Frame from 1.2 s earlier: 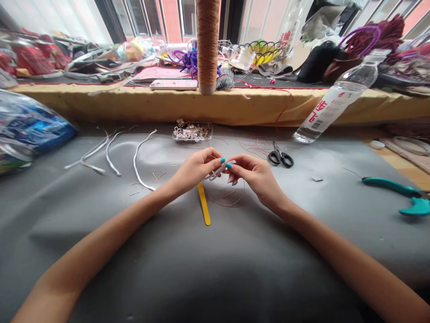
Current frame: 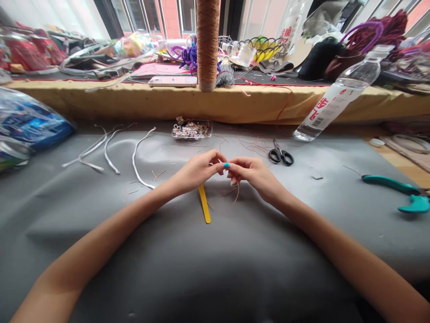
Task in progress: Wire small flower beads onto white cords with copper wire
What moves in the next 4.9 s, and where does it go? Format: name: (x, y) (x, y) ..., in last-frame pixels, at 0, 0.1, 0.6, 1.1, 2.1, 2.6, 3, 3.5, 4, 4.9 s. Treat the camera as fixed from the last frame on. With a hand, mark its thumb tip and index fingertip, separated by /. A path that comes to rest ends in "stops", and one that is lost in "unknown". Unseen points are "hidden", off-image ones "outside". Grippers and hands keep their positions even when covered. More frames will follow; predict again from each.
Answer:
left hand: (227, 164)/(226, 166) (224, 165)/(224, 168) (221, 159)/(219, 164) (227, 171)/(220, 175) (222, 170)/(216, 175) (218, 160)/(215, 167) (220, 163)/(215, 168) (219, 156)/(216, 163) (216, 167)/(215, 175) (218, 162)/(217, 168)
right hand: (225, 165)/(225, 173) (224, 166)/(224, 174) (223, 168)/(223, 171) (226, 169)/(225, 173) (226, 166)/(226, 172) (225, 175)/(223, 177) (225, 167)/(221, 171) (221, 177)/(217, 181) (226, 171)/(230, 178) (223, 176)/(225, 182)

